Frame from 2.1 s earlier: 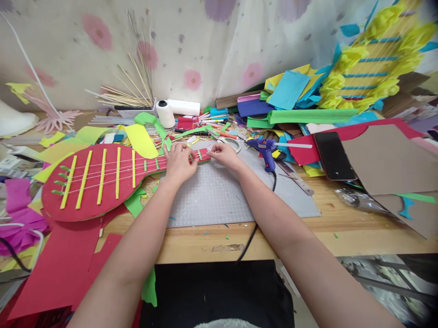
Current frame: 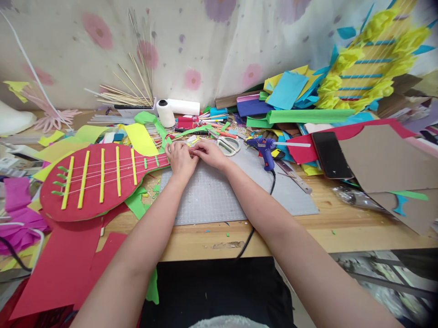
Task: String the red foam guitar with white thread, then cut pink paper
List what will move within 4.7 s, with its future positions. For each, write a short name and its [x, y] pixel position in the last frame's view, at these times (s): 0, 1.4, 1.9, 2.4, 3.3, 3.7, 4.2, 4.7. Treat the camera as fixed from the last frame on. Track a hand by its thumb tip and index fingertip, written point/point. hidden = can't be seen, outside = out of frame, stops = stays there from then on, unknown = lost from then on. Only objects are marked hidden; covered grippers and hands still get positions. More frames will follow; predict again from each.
white thread: [192, 152] [196, 153] [196, 153] [196, 153] [203, 149] [197, 154] [202, 152] [202, 154]
left hand: [195, 153]/[193, 153] [197, 155]/[194, 157] [193, 155]/[195, 157] [193, 154]/[194, 157] [193, 154]/[195, 158] [193, 154]/[194, 157] [191, 156]/[194, 155] [203, 159]/[200, 150]
right hand: [193, 152]/[192, 155] [201, 154]/[198, 154] [200, 157]/[198, 155] [199, 156]/[198, 157] [219, 140]/[218, 138] [200, 158]/[201, 156] [207, 152]/[211, 152] [202, 154]/[205, 155]

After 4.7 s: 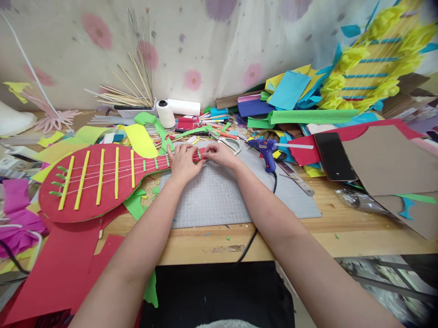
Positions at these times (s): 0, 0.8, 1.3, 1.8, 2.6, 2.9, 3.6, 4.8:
left hand: [203, 160]/[200, 151] [196, 158]/[196, 160] [198, 157]/[197, 161] [195, 158]/[193, 160] [194, 151]/[196, 153] [192, 152]/[192, 151] [196, 155]/[195, 148] [196, 154]/[195, 156]
right hand: [203, 155]/[205, 156] [205, 154]/[209, 154] [205, 153]/[209, 155] [205, 151]/[208, 154] [209, 156]/[208, 158] [202, 151]/[200, 153] [194, 153]/[194, 157] [202, 152]/[198, 153]

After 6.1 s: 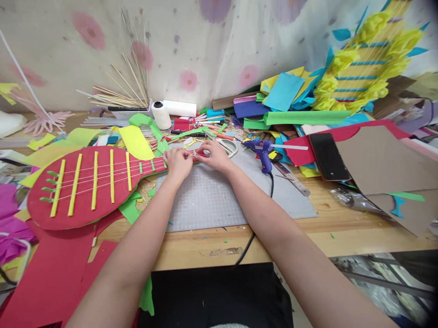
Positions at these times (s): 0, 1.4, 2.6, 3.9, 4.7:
white-handled scissors: [226, 146] [226, 146] [226, 146] [219, 146] [221, 164]
left hand: [191, 154]/[191, 159] [190, 155]/[190, 157] [189, 161]/[193, 161] [192, 144]/[196, 147] [193, 135]/[197, 139]
right hand: [199, 155]/[198, 154] [204, 151]/[201, 152] [203, 153]/[204, 155] [224, 146]/[222, 141] [215, 175]/[226, 166]

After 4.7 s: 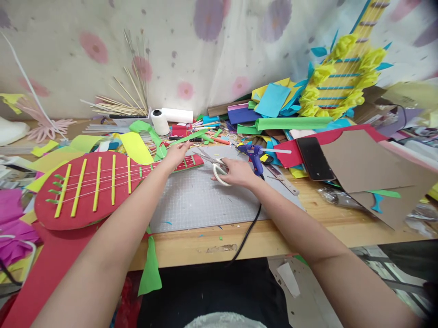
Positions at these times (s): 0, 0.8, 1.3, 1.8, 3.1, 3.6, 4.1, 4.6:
white-handled scissors: [216, 167] [211, 167] [215, 161] [219, 159] [224, 160] stops
white thread: [191, 150] [191, 150] [181, 138] [186, 161] [194, 162] stops
left hand: [190, 141]/[193, 144] [191, 140]/[196, 144] [181, 130]/[186, 136] [174, 144]/[180, 138] [189, 161]/[191, 164] stops
right hand: [211, 178]/[221, 168] [207, 174]/[218, 168] [213, 166]/[222, 164] [220, 162]/[226, 155] [198, 165]/[198, 164] [198, 165]/[198, 164] [197, 163]/[198, 163] [194, 163]/[195, 164]

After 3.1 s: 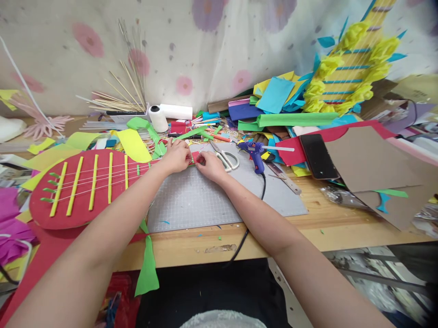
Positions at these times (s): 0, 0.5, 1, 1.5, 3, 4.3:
left hand: [188, 159]/[190, 161] [188, 158]/[190, 161] [188, 157]/[189, 157] [189, 160]/[191, 159] [189, 158]/[190, 159] [184, 165]/[184, 152]

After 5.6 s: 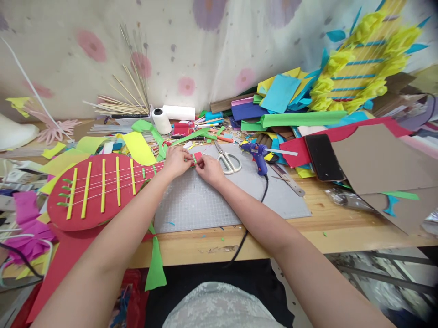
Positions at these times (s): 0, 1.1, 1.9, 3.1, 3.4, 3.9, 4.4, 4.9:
white thread: [194, 160] [195, 161] [195, 161] [190, 157] [190, 155] [193, 149] [199, 151] [205, 155]
left hand: [191, 160]/[192, 161] [194, 162]/[187, 151] [193, 161]/[184, 150] [183, 162]/[188, 155] [183, 162]/[188, 154] [180, 158]/[185, 150] [191, 167]/[191, 151] [190, 161]/[187, 146]
right hand: [198, 166]/[197, 166] [199, 166]/[198, 166] [198, 166]/[198, 166] [192, 160]/[197, 153] [192, 160]/[195, 152] [199, 143]/[196, 144] unknown

